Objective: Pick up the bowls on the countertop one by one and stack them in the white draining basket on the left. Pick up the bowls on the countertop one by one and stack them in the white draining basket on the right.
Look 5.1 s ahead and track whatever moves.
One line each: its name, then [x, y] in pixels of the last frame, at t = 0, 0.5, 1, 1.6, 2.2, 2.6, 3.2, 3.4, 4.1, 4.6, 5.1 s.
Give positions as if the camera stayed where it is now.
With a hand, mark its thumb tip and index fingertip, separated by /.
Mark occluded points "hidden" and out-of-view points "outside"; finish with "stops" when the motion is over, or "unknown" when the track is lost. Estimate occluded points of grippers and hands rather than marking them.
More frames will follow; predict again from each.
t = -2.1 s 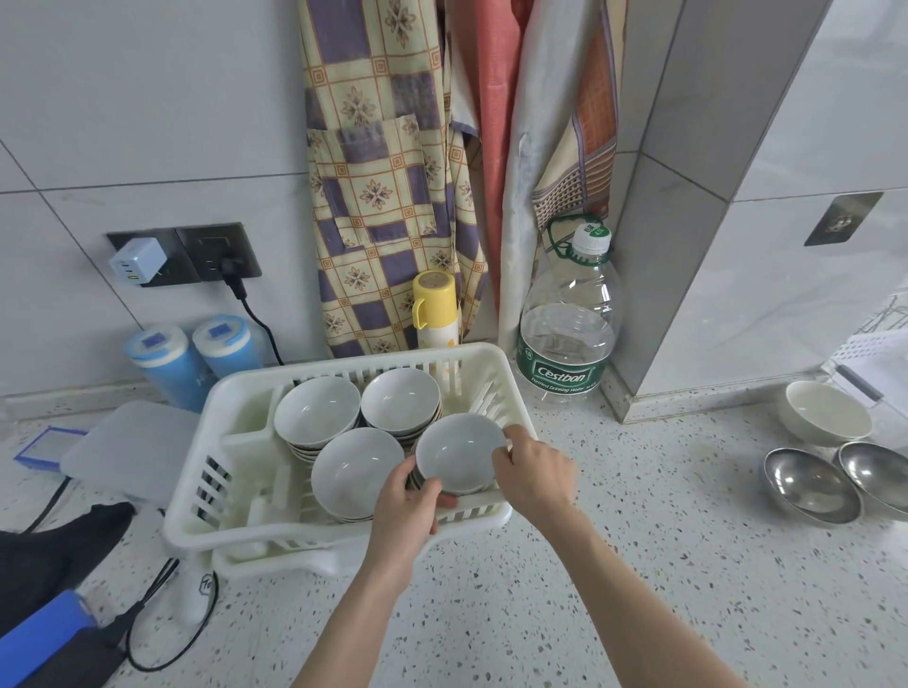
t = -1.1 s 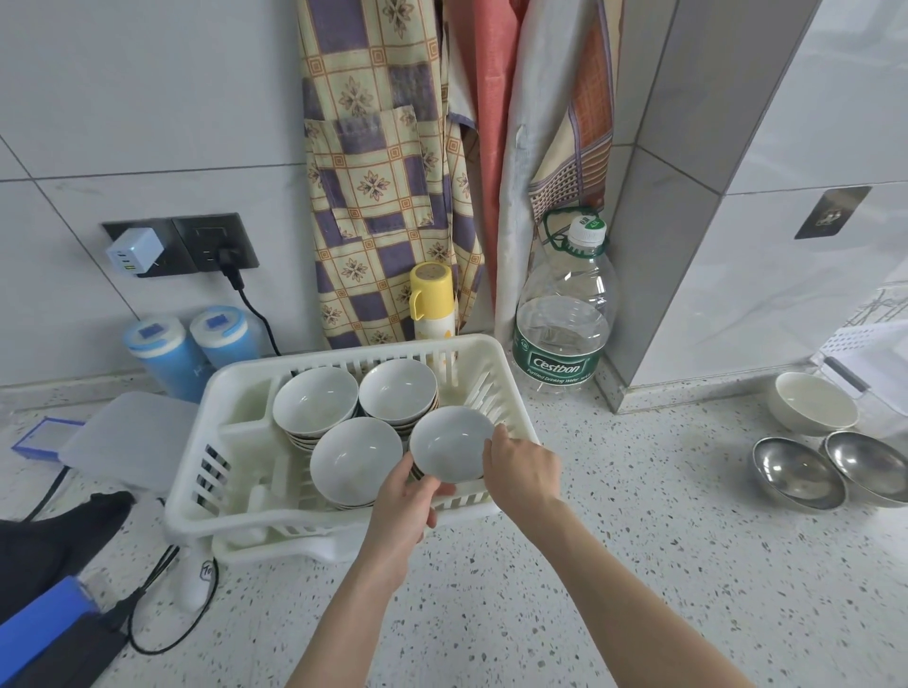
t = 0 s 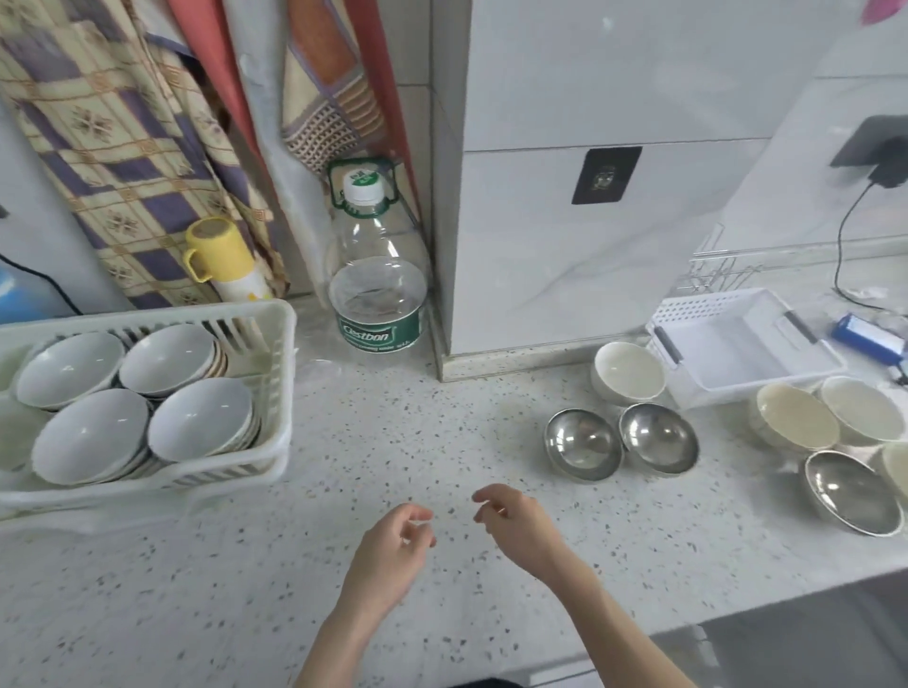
cream grid-patterned bowl: [794, 418] [794, 418] [794, 418] [796, 415] [789, 417] [816, 418] [803, 375] [766, 360] [712, 351] [709, 336] [718, 321]
cream grid-patterned bowl: [895, 470] [895, 470] [895, 470] [895, 470] outside outside outside [864, 360] [698, 332] [704, 323] [709, 332]
left hand: [426, 519]/[433, 512] [502, 559]/[512, 561] [731, 491]/[737, 490] [801, 432]/[760, 423] [782, 436]/[764, 422] [805, 437]/[785, 421] [797, 397]/[779, 383] [765, 384]/[743, 368] [709, 376]/[697, 359] [706, 357]/[689, 342] [721, 332]/[688, 325]
right hand: [493, 508]/[471, 497] [628, 540]/[611, 525] [805, 480]/[799, 467] outside outside outside outside [900, 375]/[885, 376] [727, 350]/[713, 354] [720, 338]/[717, 352] [748, 331]/[730, 329]

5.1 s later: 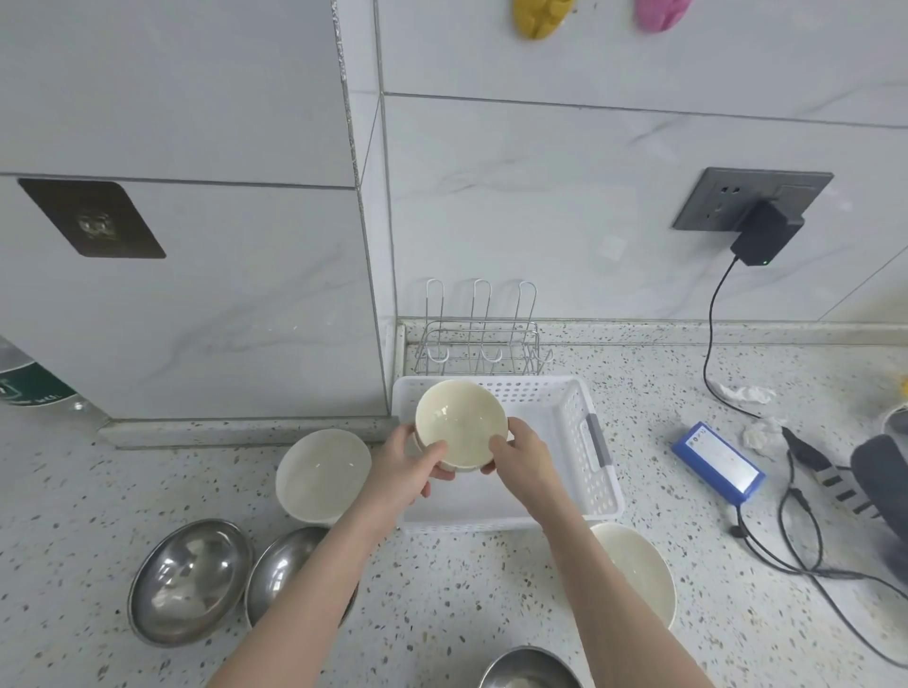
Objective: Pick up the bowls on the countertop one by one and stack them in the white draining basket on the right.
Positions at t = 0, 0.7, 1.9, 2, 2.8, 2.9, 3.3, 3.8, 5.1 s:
cream grid-patterned bowl: [461, 423] [452, 420] [446, 414] stops
cream grid-patterned bowl: [461, 434] [450, 457] stops
white ribbed bowl: [324, 475] [324, 475] [324, 475] [324, 475] [324, 475] [324, 475] [324, 475] [324, 475] [329, 449]
white ribbed bowl: [637, 572] [637, 572] [637, 572] [637, 572] [637, 572] [637, 572] [637, 572] [637, 572] [618, 572]
left hand: [443, 442]/[425, 422] [434, 444]/[409, 411] [436, 442]/[422, 417] [434, 442]/[417, 416] [422, 440]/[412, 436] [418, 439]/[411, 436] [365, 454]/[367, 447] [288, 481]/[265, 469] [286, 487]/[297, 481]
right hand: [498, 443]/[486, 433] [489, 434]/[477, 429] [486, 433]/[470, 440] [485, 433]/[468, 442] [475, 425]/[462, 441] [477, 425]/[466, 439] [519, 465]/[505, 451] [585, 553]/[569, 536] [627, 627]/[629, 613]

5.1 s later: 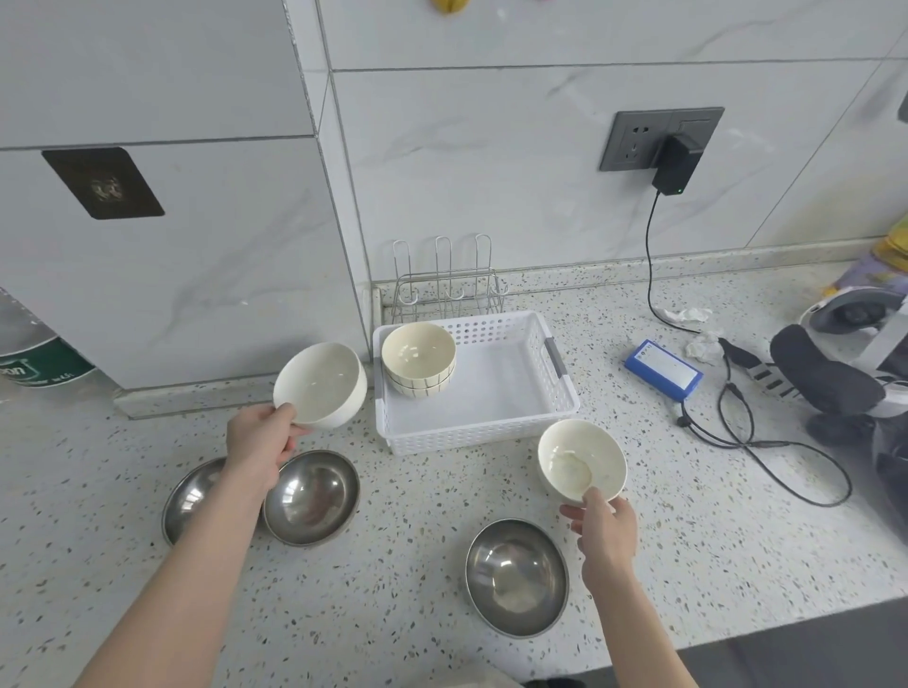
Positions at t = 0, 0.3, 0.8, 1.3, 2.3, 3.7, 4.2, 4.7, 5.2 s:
white ribbed bowl: [321, 386] [337, 369] [358, 366] [358, 373] [390, 377] [498, 331] [495, 340] stops
white ribbed bowl: [582, 461] [600, 462] [639, 389] [503, 352] [491, 353] [491, 378] stops
left hand: [287, 418]/[296, 413] [303, 400]/[307, 395] [324, 397]/[331, 390] [328, 403]/[335, 397] [358, 406]/[363, 396] [474, 358]/[472, 368] [477, 356]/[478, 369] [480, 365]/[482, 371] [434, 396]/[439, 397]
right hand: [588, 494]/[592, 489] [605, 496]/[605, 494] [641, 432]/[639, 419] [525, 369]/[522, 366] [519, 354]/[524, 370] [526, 349]/[515, 366] [520, 354]/[520, 354] [515, 356]/[525, 350] [523, 383]/[524, 358]

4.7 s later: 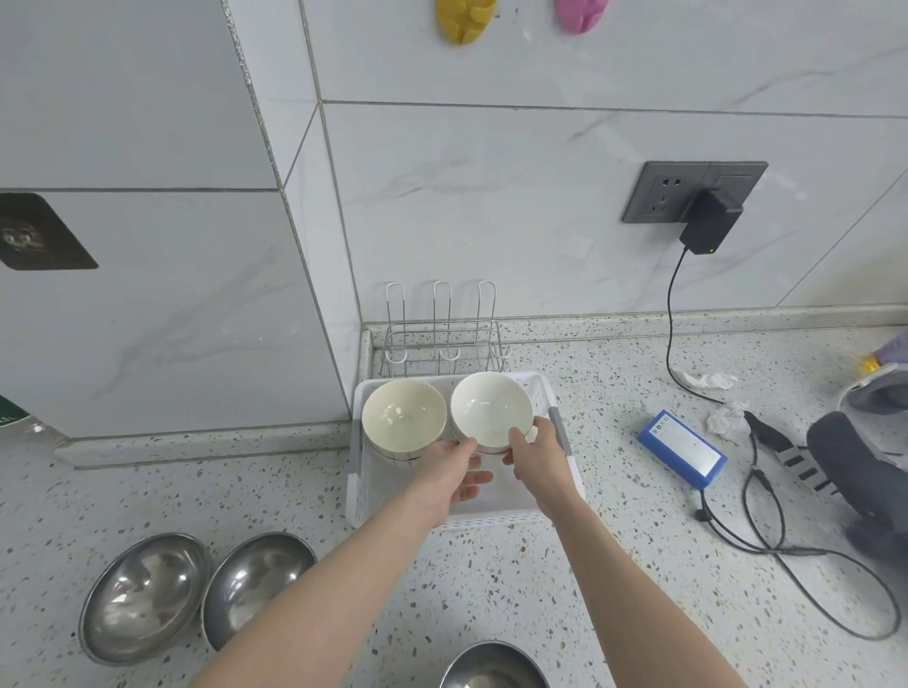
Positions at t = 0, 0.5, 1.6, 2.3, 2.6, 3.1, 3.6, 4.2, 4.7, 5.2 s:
stainless steel bowl: [494, 668] [494, 668] [494, 668] [527, 637] [547, 562] [562, 473] [532, 475] [515, 465] [532, 468] [532, 468]
stainless steel bowl: [255, 586] [255, 586] [255, 586] [293, 573] [335, 541] [363, 513] [363, 517] [361, 524] [381, 501] [400, 501]
left hand: [473, 438]/[475, 445] [414, 487]/[421, 485] [252, 648]/[257, 639] [256, 642]/[270, 625] [298, 604]/[311, 586] [333, 563]/[343, 553] [334, 564]/[341, 557] [331, 578]/[342, 569] [345, 545]/[357, 546] [355, 496]/[359, 520]
right hand: [514, 430]/[526, 418] [520, 472]/[523, 439] outside outside/[578, 665] [578, 631]/[598, 582] [610, 514]/[603, 478] [568, 437]/[577, 468] [544, 460]/[547, 443] [441, 534]/[450, 454] [411, 544]/[427, 506]

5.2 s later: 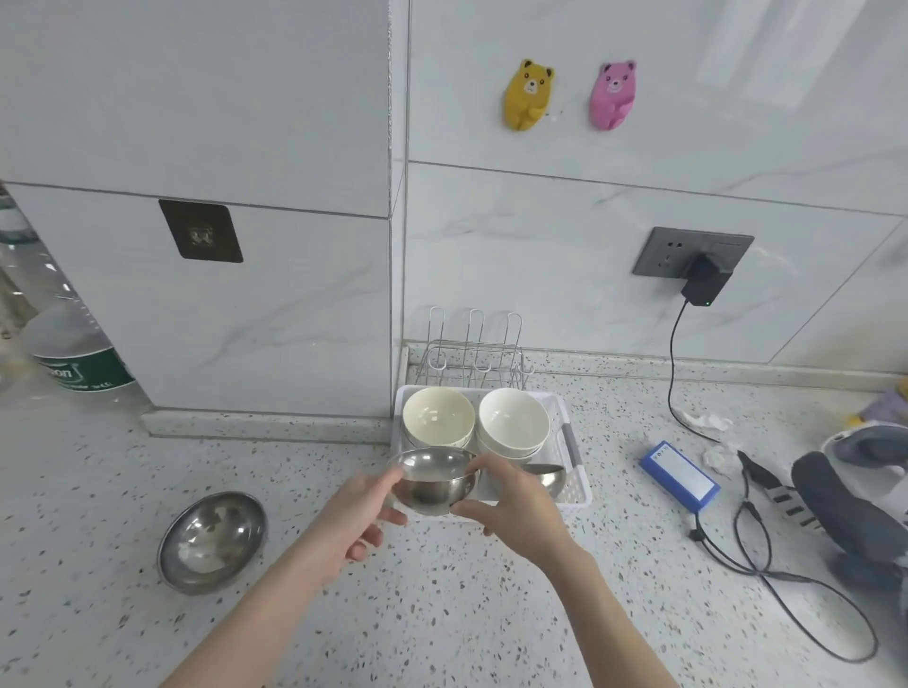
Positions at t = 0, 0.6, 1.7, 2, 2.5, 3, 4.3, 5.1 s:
stainless steel bowl: [211, 542] [211, 542] [213, 540] [225, 539] [287, 519] [395, 481] [445, 434] [437, 459]
left hand: [404, 464]/[402, 491] [426, 460]/[416, 436] [194, 563]/[163, 590] [200, 583]/[184, 557] [251, 553]/[242, 516] [369, 484]/[361, 462] [430, 403]/[417, 420] [410, 446]/[415, 434]
right hand: [449, 507]/[464, 478] [450, 476]/[467, 465] [357, 562]/[367, 523] [331, 628]/[332, 581] [281, 580]/[305, 513] [409, 521]/[414, 510] [466, 395]/[473, 408] [450, 445]/[463, 438]

